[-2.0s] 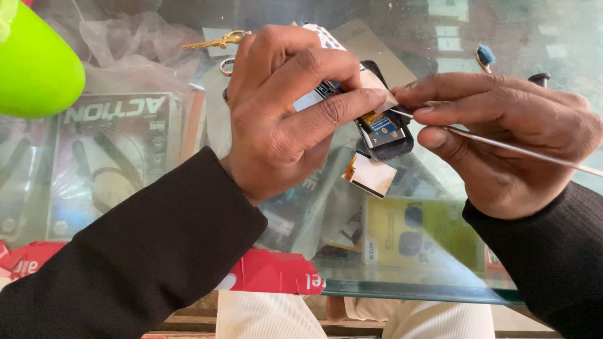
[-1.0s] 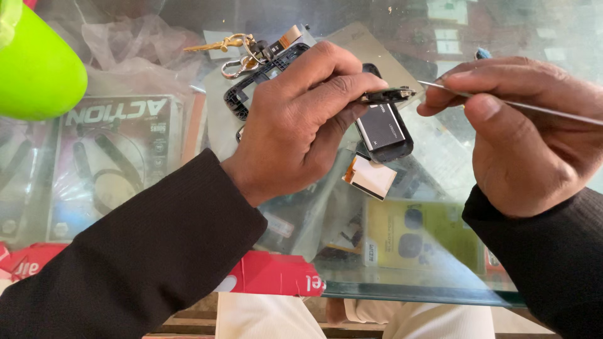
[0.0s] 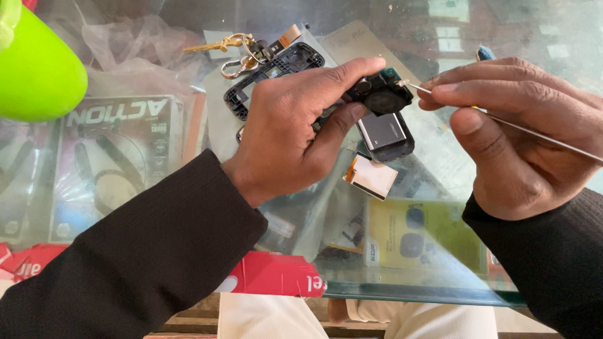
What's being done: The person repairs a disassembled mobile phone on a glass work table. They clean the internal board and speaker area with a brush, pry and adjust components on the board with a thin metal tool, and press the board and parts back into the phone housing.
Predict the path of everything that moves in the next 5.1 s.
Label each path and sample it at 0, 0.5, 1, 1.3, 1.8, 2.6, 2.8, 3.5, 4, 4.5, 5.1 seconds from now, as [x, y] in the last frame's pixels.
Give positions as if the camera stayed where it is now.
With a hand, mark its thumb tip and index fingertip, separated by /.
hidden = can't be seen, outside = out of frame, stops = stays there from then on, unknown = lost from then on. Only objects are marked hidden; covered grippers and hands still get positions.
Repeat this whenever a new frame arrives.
blue phone circuit board with speaker: [367, 92] [370, 103] [379, 111] [381, 111] [378, 115] [373, 104] [356, 89] [357, 108] [362, 126] [354, 153] [353, 111]
thin metal pry tool: [509, 123] [510, 120] [509, 122] [510, 121] [503, 101] [503, 66] [430, 89] [400, 104] stops
left hand: [361, 106]/[374, 65] [357, 113]/[379, 78] [355, 115]/[388, 80] [345, 111]/[395, 83] [336, 113]/[379, 95] [353, 109]/[381, 77] [347, 97]/[365, 62] [348, 111]/[371, 81] [350, 125]/[377, 98] [350, 144]/[342, 142] [349, 115]/[369, 88]
right hand: [452, 106]/[448, 93] [456, 112]/[443, 104] [448, 106]/[441, 104] [439, 103]/[435, 105] [429, 102]/[418, 101] [475, 65]/[450, 56] [430, 98]/[436, 49] [551, 236]/[553, 243] [537, 270]/[551, 307] [507, 268]/[515, 308] [532, 267]/[547, 298]

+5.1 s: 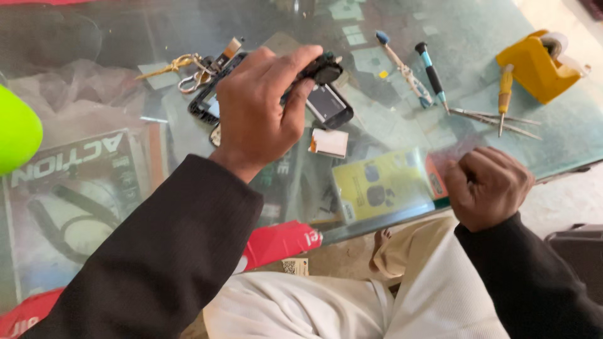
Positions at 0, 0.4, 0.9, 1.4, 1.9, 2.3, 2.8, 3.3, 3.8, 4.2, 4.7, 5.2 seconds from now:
blue phone circuit board with speaker: [307, 75] [331, 114] [321, 121] [319, 126] [301, 111] [282, 90] [288, 92] [288, 95] [282, 97] stops
white toothbrush with blue bristles: [405, 71] [405, 71] [405, 71] [405, 71] [423, 44] [361, 52] [363, 54] [343, 60] [326, 94] [333, 68] [326, 86] [331, 96]
left hand: [304, 81]/[314, 54] [339, 113]/[341, 78] [329, 115]/[328, 83] [330, 122]/[330, 91] [311, 99]/[300, 82] [279, 62]/[280, 54] [234, 42]/[297, 50] [247, 61]/[294, 61] [243, 63]/[287, 61] [247, 64]/[285, 62] [249, 57]/[297, 63] [245, 55]/[292, 63]
right hand: [454, 165]/[469, 182] [468, 85]/[473, 85] [491, 94]/[485, 84] [426, 100]/[432, 94] [424, 54]/[414, 58] [375, 50]/[357, 42] [365, 54]/[341, 44] [337, 52]/[333, 41] [329, 82]/[308, 70] [335, 74]/[312, 58] [334, 83]/[314, 72] [339, 85]/[318, 77]

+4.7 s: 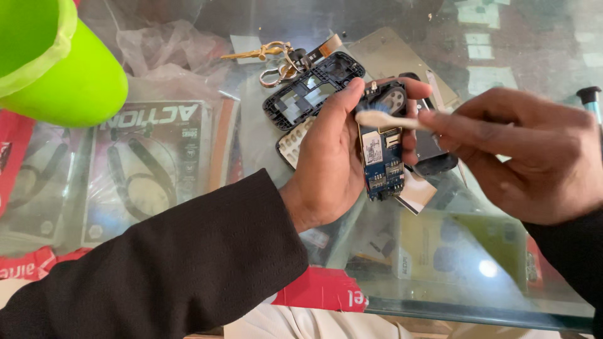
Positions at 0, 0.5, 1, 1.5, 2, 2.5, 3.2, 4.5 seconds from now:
blue phone circuit board with speaker: [382, 142] [375, 136] [374, 135] [374, 133] [379, 138] [385, 146] [387, 159] [378, 156]
white toothbrush with blue bristles: [435, 126] [434, 140] [422, 165] [427, 170] [447, 113] [451, 118] [484, 110] [494, 104]
left hand: [351, 79]/[412, 100] [346, 72]/[405, 95] [346, 69]/[402, 96] [343, 69]/[395, 97] [352, 70]/[409, 98] [344, 70]/[427, 111] [350, 80]/[445, 132] [337, 73]/[433, 135]
right hand: [454, 135]/[433, 117] [458, 138]/[433, 122] [455, 159]/[423, 140] [445, 164]/[422, 145] [455, 123]/[453, 95] [465, 123]/[467, 101] [493, 110]/[484, 95] [505, 108]/[493, 92]

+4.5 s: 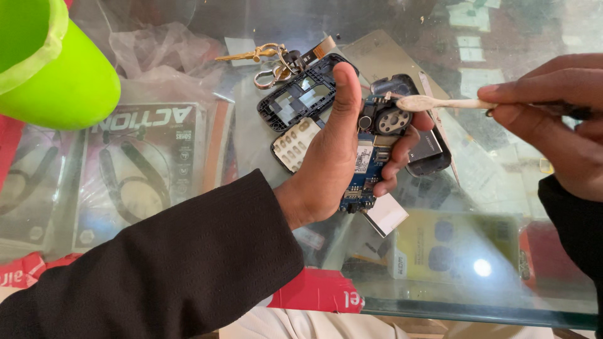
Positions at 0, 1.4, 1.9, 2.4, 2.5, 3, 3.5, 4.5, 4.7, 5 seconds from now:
blue phone circuit board with speaker: [373, 155] [365, 152] [360, 148] [365, 149] [366, 149] [371, 158] [377, 160] stops
white toothbrush with blue bristles: [485, 104] [456, 106] [442, 144] [433, 150] [441, 143] [448, 128] [476, 112] [454, 131] [479, 110] [460, 125]
left hand: [332, 72]/[427, 134] [318, 60]/[408, 118] [311, 67]/[399, 125] [323, 59]/[401, 120] [324, 71]/[398, 123] [344, 78]/[406, 142] [356, 86]/[408, 150] [352, 83]/[413, 143] [351, 84]/[411, 145] [347, 75]/[412, 142]
right hand: [496, 107]/[485, 91] [473, 116]/[466, 84] [462, 136]/[443, 115] [458, 143]/[442, 123] [455, 148]/[436, 129] [473, 127]/[463, 112] [481, 111]/[473, 98] [485, 121]/[477, 109] [486, 107]/[480, 99] [477, 120]/[473, 106]

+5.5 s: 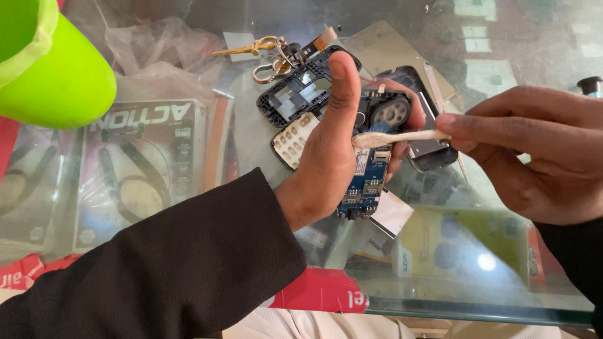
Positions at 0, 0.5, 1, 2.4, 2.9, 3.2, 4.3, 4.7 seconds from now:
blue phone circuit board with speaker: [373, 153] [363, 148] [363, 150] [376, 144] [376, 143] [377, 143] [374, 147] [369, 141]
white toothbrush with blue bristles: [441, 135] [434, 115] [440, 107] [450, 103] [456, 97] [437, 127] [481, 109] [479, 106]
left hand: [325, 66]/[409, 131] [306, 52]/[397, 120] [301, 52]/[399, 114] [321, 65]/[409, 100] [319, 60]/[410, 102] [317, 62]/[405, 104] [338, 56]/[410, 117] [367, 79]/[388, 82]
right hand: [459, 128]/[453, 114] [451, 128]/[436, 111] [454, 124]/[436, 99] [459, 119]/[452, 100] [464, 107]/[458, 87] [458, 114]/[447, 99] [494, 110]/[491, 97] [483, 116]/[481, 89]

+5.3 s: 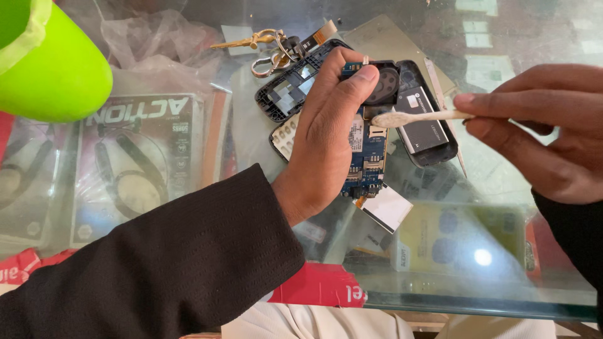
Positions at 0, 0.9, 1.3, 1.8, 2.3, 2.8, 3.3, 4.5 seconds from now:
blue phone circuit board with speaker: [368, 132] [372, 131] [376, 128] [346, 126] [353, 129] [372, 123] [370, 128] [374, 137]
white toothbrush with blue bristles: [460, 114] [494, 90] [485, 91] [487, 89] [477, 88] [479, 77] [454, 92] [538, 93]
left hand: [363, 73]/[373, 87] [366, 78]/[375, 83] [370, 62]/[385, 65] [332, 19]/[390, 62] [360, 59]/[378, 75] [354, 47]/[413, 44] [354, 52]/[413, 49] [371, 78]/[419, 73]
right hand: [463, 118]/[457, 95] [504, 101]/[507, 79] [492, 107]/[491, 85] [496, 106]/[493, 78] [481, 101]/[486, 69] [483, 102]/[485, 70] [455, 121]/[452, 97] [484, 113]/[511, 112]

